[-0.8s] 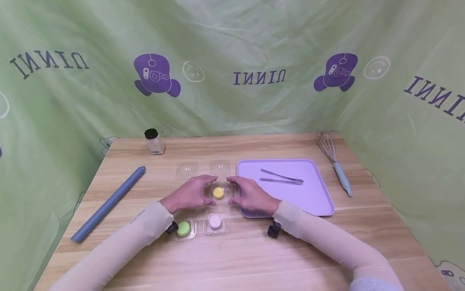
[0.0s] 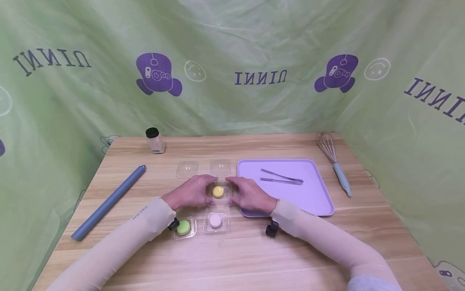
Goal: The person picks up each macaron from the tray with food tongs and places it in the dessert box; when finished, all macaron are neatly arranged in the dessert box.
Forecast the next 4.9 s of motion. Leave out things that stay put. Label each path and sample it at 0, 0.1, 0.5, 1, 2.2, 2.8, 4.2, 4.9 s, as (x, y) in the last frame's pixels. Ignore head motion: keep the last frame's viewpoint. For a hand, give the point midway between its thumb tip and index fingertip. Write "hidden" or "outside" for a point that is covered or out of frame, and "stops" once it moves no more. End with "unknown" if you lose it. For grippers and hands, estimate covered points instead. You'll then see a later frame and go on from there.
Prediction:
clear plastic dessert box lid: (187, 170) (187, 170) (187, 170) (187, 170) (187, 170) (187, 170) (188, 167) (189, 152)
left hand: (216, 192) (216, 192) (216, 192) (216, 192) (183, 152) (179, 164) (181, 162) (181, 149)
right hand: (227, 191) (227, 191) (227, 191) (227, 190) (214, 147) (194, 160) (194, 159) (195, 150)

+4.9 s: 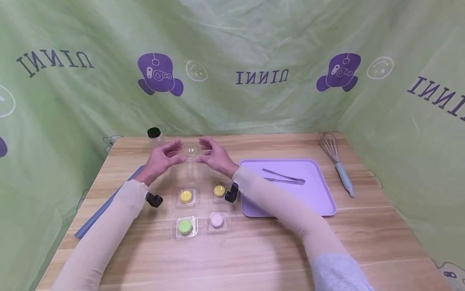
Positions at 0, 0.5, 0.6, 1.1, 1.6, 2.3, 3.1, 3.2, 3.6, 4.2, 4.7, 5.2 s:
clear plastic dessert box lid: (190, 152) (191, 156) (191, 160) (187, 193) (187, 212) (187, 217) (186, 223) (186, 223) (185, 225) (184, 219) stops
left hand: (182, 149) (184, 153) (183, 159) (177, 196) (179, 212) (179, 217) (178, 224) (177, 225) (177, 227) (176, 220) (174, 217) (175, 196)
right hand: (196, 150) (197, 156) (197, 161) (192, 193) (193, 210) (194, 214) (192, 222) (191, 223) (190, 225) (191, 218) (191, 212) (206, 184)

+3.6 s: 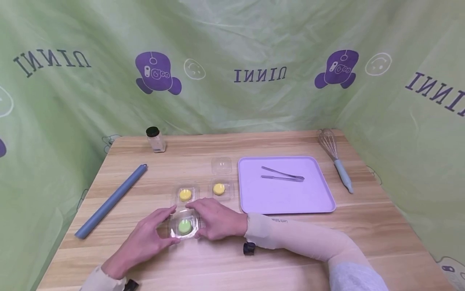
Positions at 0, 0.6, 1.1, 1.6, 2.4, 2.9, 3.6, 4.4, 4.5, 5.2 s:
clear plastic dessert box lid: (222, 166) (222, 166) (222, 166) (222, 166) (222, 166) (222, 166) (220, 164) (218, 155) (218, 152) (218, 151)
left hand: (176, 225) (175, 219) (174, 216) (174, 195) (205, 157) (212, 160) (213, 163) (211, 152) (210, 150) (208, 146)
right hand: (190, 223) (190, 217) (190, 210) (205, 182) (223, 153) (225, 160) (225, 158) (225, 153) stops

